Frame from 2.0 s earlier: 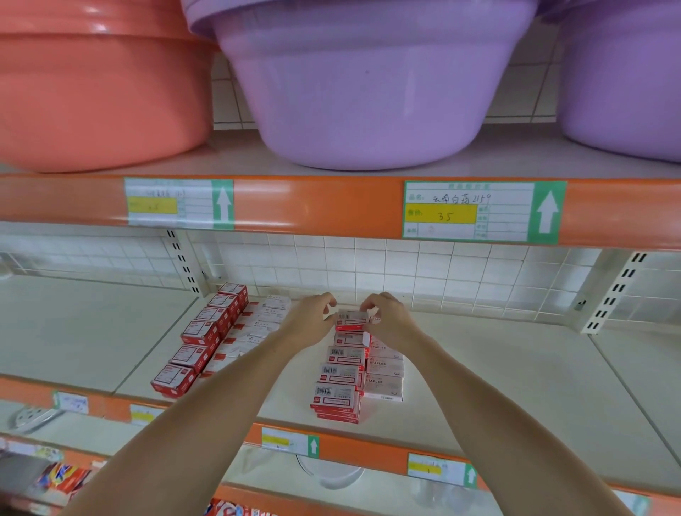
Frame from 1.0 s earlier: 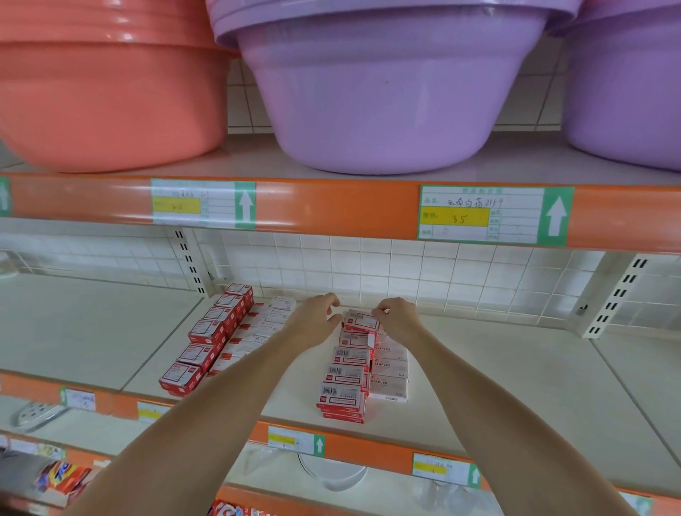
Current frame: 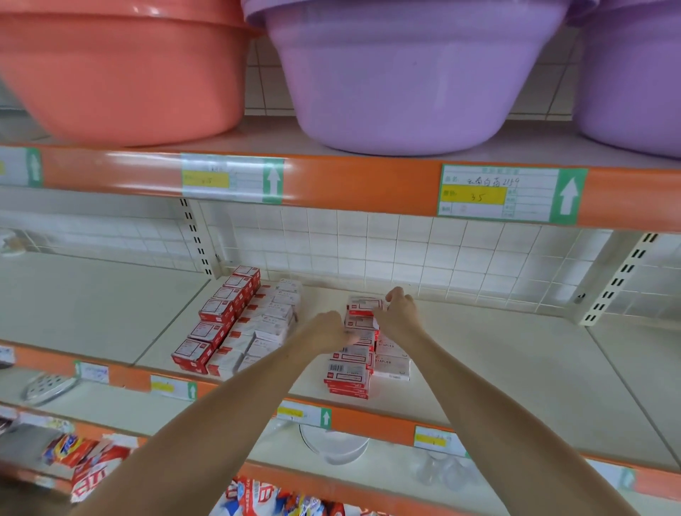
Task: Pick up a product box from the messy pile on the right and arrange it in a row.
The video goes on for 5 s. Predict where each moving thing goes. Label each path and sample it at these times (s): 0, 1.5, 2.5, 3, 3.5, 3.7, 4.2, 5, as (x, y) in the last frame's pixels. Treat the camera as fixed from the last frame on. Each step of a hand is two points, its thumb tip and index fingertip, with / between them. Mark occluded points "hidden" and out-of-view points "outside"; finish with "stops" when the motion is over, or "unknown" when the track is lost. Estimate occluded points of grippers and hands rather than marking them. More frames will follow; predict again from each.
left hand: (356, 332)/(337, 342) (344, 351)/(337, 347) (350, 305)/(351, 328) (332, 333)/(331, 339) (344, 344)/(329, 359) (346, 356)/(328, 368) (339, 373)/(331, 361) (340, 342)/(334, 346)
right hand: (380, 308)/(387, 300) (371, 335)/(379, 338) (344, 325)/(351, 340) (360, 350)/(350, 342) (350, 347)/(348, 342) (353, 353)/(363, 342) (357, 352)/(375, 347) (350, 377)/(360, 383)

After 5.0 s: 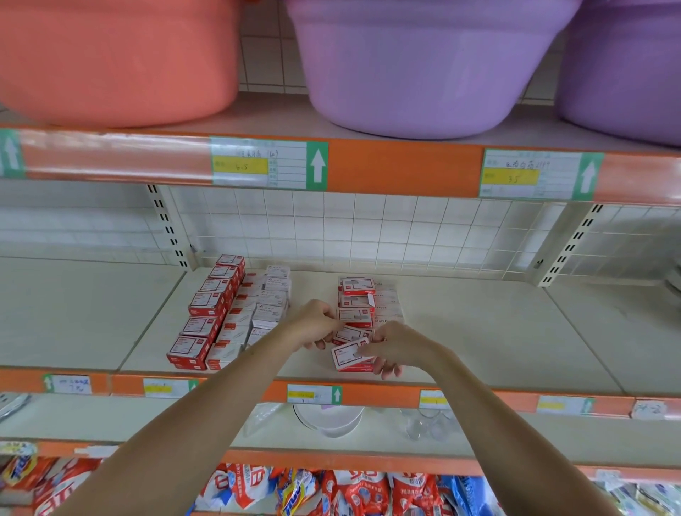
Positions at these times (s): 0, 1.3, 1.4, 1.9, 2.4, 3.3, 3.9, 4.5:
small red and white box: (352, 334) (345, 332) (345, 332) (355, 331) (359, 329) (362, 310) (357, 324) (355, 332)
left hand: (343, 322)/(337, 327) (324, 315)/(325, 324) (328, 317)/(329, 326) (349, 322)/(334, 333) (354, 320)/(346, 327) (362, 313)/(361, 311) (335, 308)/(331, 318) (346, 305)/(337, 309)
right hand: (358, 354)/(367, 358) (351, 366)/(351, 335) (349, 365)/(354, 335) (356, 367)/(371, 340) (371, 325)/(375, 320) (366, 321)/(371, 308) (362, 333)/(364, 316) (375, 318)/(372, 316)

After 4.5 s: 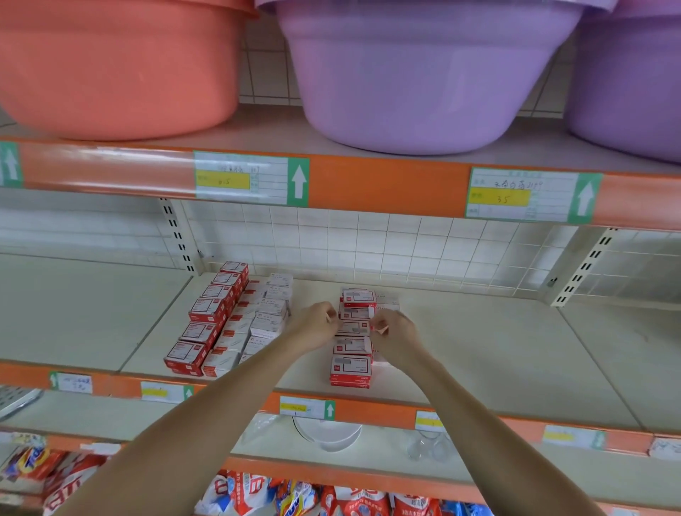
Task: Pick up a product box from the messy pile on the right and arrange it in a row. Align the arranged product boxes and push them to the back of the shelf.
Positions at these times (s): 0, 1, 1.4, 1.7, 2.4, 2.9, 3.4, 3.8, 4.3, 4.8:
small red and white box: (354, 328) (356, 305) (357, 319) (355, 327) stops
left hand: (344, 318)/(335, 321) (352, 308)/(356, 305) (338, 307)/(338, 310) (329, 314)/(328, 309) (347, 321)/(340, 315) (346, 306)/(338, 296) (338, 293)/(331, 280) (345, 289)/(339, 280) (361, 302)/(356, 284) (356, 298)/(355, 284)
right hand: (374, 332)/(371, 330) (361, 311)/(359, 300) (357, 330)/(362, 310) (366, 330)/(359, 310) (376, 322)/(373, 309) (367, 304)/(367, 286) (374, 286)/(369, 277) (385, 290)/(373, 278) (387, 306)/(394, 292) (380, 311)/(395, 295)

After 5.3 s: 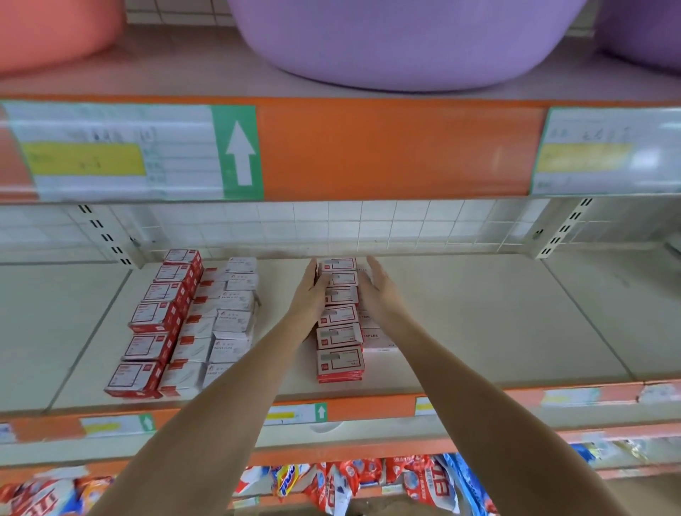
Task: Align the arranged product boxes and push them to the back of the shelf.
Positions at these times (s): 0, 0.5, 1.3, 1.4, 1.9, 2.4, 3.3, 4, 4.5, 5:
left hand: (328, 273)/(334, 264) (329, 278)/(336, 263) (326, 297)/(330, 289) (329, 297)/(330, 285) (331, 306)/(332, 276) (325, 275)/(316, 271) (329, 278)/(328, 262) (324, 280)/(326, 262) (324, 281)/(321, 263) (326, 279)/(334, 275)
right hand: (364, 271)/(365, 260) (346, 275)/(350, 261) (345, 294)/(343, 287) (335, 293)/(344, 281) (345, 289)/(351, 281) (391, 274)/(386, 271) (366, 274)/(378, 264) (363, 308)/(372, 270) (359, 353)/(366, 288) (354, 293)/(359, 273)

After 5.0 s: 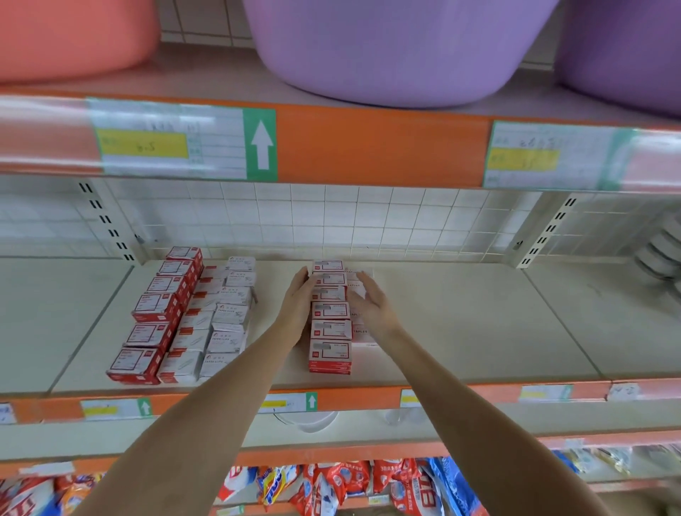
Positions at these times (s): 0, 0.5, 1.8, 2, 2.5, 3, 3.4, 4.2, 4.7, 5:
left hand: (320, 277)/(328, 274) (317, 280)/(340, 281) (339, 383)/(343, 304) (339, 367)/(341, 302) (340, 367)/(344, 304) (324, 287)/(343, 291) (310, 280)/(339, 293) (308, 253)/(339, 275) unknown
right hand: (346, 290)/(351, 273) (343, 270)/(328, 275) (372, 318)/(357, 290) (365, 322)/(352, 299) (360, 322)/(352, 299) (344, 282)/(338, 276) (365, 274)/(334, 279) (361, 258)/(336, 281) unknown

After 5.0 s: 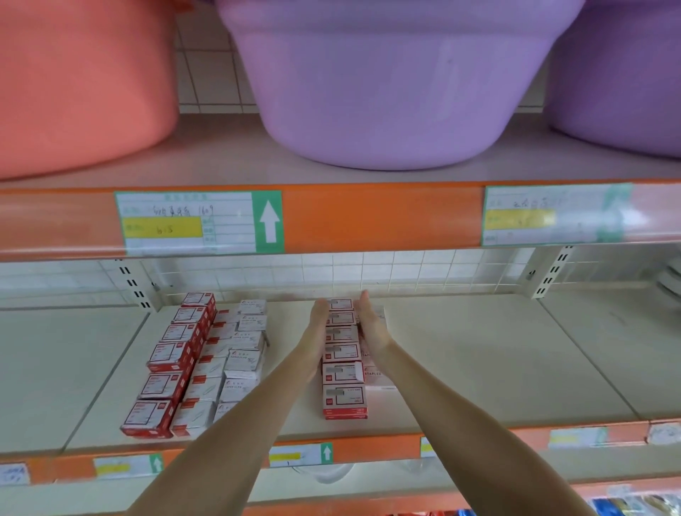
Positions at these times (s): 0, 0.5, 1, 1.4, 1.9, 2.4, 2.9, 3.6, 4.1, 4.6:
left hand: (325, 300)/(351, 315) (327, 304)/(349, 316) (326, 306)/(348, 317) (316, 301)/(346, 316) (328, 301)/(352, 312) (326, 300)/(348, 306) (330, 294)/(342, 311) (330, 350)/(322, 361) (355, 419)/(335, 384) (348, 411)/(336, 384)

